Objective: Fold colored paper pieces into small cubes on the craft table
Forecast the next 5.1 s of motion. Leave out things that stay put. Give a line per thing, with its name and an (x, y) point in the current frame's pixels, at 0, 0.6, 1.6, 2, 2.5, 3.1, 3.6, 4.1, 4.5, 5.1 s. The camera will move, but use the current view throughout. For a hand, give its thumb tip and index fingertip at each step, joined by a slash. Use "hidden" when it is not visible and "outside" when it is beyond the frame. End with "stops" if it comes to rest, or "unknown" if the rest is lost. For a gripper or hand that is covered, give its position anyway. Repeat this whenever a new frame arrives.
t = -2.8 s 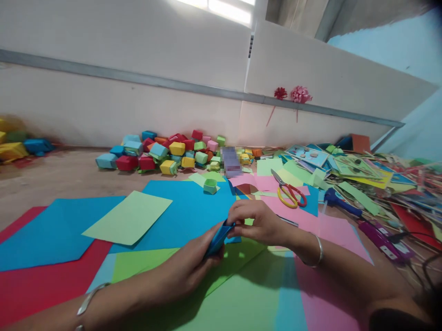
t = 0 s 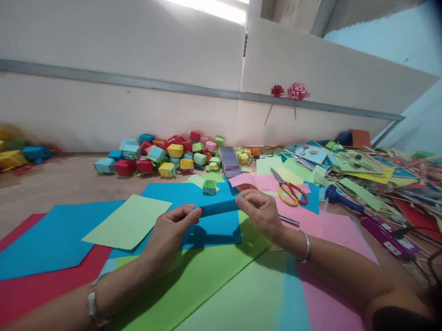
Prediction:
folded blue paper piece: (219, 208) (220, 208) (220, 219) (224, 217) (220, 232) (210, 245) (210, 257) (225, 259) (233, 250) (216, 214)
right hand: (236, 200)/(244, 213) (237, 199)/(246, 213) (233, 207)/(244, 208) (238, 202)/(237, 197) (219, 235)/(216, 217) (216, 237)/(221, 236) (212, 239)/(226, 247) (214, 242)/(239, 245) (214, 234)/(231, 239) (230, 219)/(232, 212)

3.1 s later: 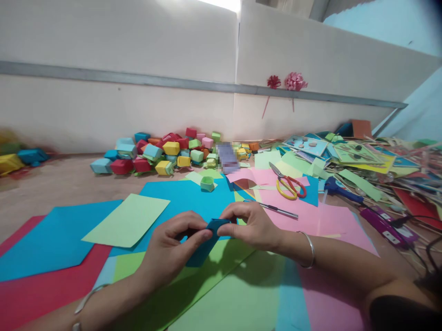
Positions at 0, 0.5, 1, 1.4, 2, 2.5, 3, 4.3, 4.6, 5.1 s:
folded blue paper piece: (207, 241) (207, 253) (223, 254) (230, 244) (212, 210) (216, 221) (216, 225) (211, 237) (210, 237) (213, 248)
left hand: (211, 230)/(207, 236) (211, 225)/(205, 234) (216, 228)/(208, 233) (210, 235)/(220, 231) (203, 215)/(206, 217) (206, 225)/(213, 227) (207, 227)/(216, 230) (208, 225)/(206, 235) (211, 224)/(208, 235) (224, 229)/(210, 243)
right hand: (213, 233)/(218, 231) (209, 235)/(223, 242) (211, 238)/(237, 240) (210, 230)/(229, 234) (225, 215)/(227, 208) (224, 211)/(228, 207) (223, 213)/(231, 214) (214, 222)/(222, 218) (220, 216)/(227, 220) (225, 222)/(220, 211)

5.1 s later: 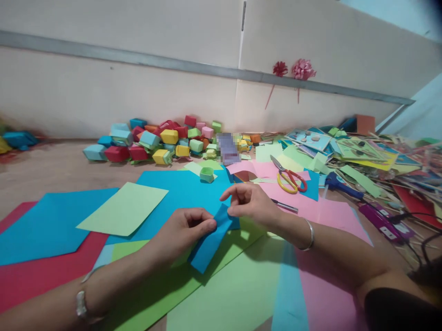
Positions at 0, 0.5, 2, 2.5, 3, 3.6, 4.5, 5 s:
folded blue paper piece: (213, 239) (215, 217) (212, 220) (218, 218) (217, 218) (222, 218) (221, 226) (223, 229)
left hand: (224, 221)/(209, 234) (219, 214)/(211, 213) (209, 220)/(206, 225) (207, 222)/(202, 227) (206, 226)/(199, 230) (215, 221)/(214, 214) (207, 217)/(213, 213) (203, 222)/(213, 220)
right hand: (225, 213)/(221, 202) (230, 193)/(225, 195) (215, 217)/(220, 219) (238, 222)/(240, 226) (236, 222)/(239, 225) (233, 228)/(241, 224) (238, 225)/(237, 228) (237, 232)/(237, 231)

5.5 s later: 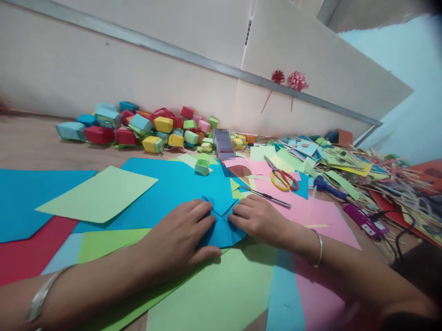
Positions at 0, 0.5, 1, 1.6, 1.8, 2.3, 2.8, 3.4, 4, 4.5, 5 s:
folded blue paper piece: (221, 225) (221, 226) (223, 216) (221, 222) (220, 221) (218, 221) (219, 220) (223, 211) (222, 212) (223, 217) (224, 212)
left hand: (219, 244)/(212, 228) (218, 248)/(216, 233) (214, 221)/(207, 233) (211, 221)/(211, 220) (208, 218)/(208, 221) (208, 223)/(213, 205) (209, 214)/(215, 204) (224, 213)/(208, 223) (223, 220)/(208, 222) (219, 212)/(220, 207) (212, 205)/(212, 210)
right hand: (230, 222)/(233, 222) (232, 231)/(230, 229) (230, 229)/(229, 228) (231, 217)/(237, 220) (228, 216)/(235, 217) (226, 217)/(238, 217) (230, 217)/(231, 199) (234, 209)/(239, 209) (231, 215)/(238, 213) (234, 214)/(227, 207) (239, 211)/(235, 210)

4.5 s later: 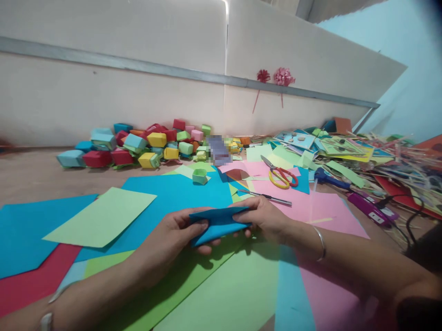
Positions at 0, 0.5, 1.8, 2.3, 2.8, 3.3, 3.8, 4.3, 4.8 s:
folded blue paper piece: (220, 224) (220, 219) (215, 220) (218, 225) (216, 232) (217, 224) (219, 223) (207, 220) (218, 257)
left hand: (215, 219)/(217, 214) (206, 214)/(208, 219) (200, 227)/(211, 233) (209, 229)/(212, 230) (210, 240)/(213, 243) (209, 231)/(205, 235) (201, 230)/(209, 226) (215, 225)/(217, 254) (232, 256)/(225, 272)
right hand: (230, 220)/(224, 214) (236, 216)/(232, 215) (224, 228)/(218, 212) (228, 224)/(225, 228) (224, 231)/(222, 233) (223, 225)/(228, 227) (229, 222)/(231, 227) (230, 235)/(222, 230) (216, 251)/(218, 228)

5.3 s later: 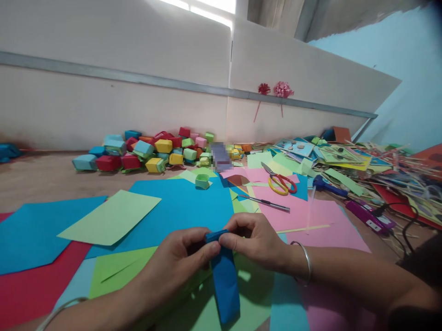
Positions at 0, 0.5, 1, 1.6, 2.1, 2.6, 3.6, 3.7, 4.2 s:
folded blue paper piece: (224, 274) (224, 279) (226, 270) (216, 223) (221, 223) (219, 226) (210, 229) (211, 231) (217, 227)
left hand: (229, 243)/(209, 260) (225, 233)/(200, 264) (226, 231)/(206, 251) (212, 210)/(207, 212) (202, 234)/(214, 232) (198, 231)/(209, 236) (206, 240)/(202, 245) (206, 240)/(202, 243) (208, 241)/(205, 237)
right hand: (216, 241)/(223, 244) (216, 233)/(234, 243) (208, 240)/(228, 246) (220, 232)/(228, 226) (224, 212)/(226, 216) (229, 220)/(232, 226) (223, 232)/(218, 229) (219, 232)/(211, 224) (233, 227)/(232, 227)

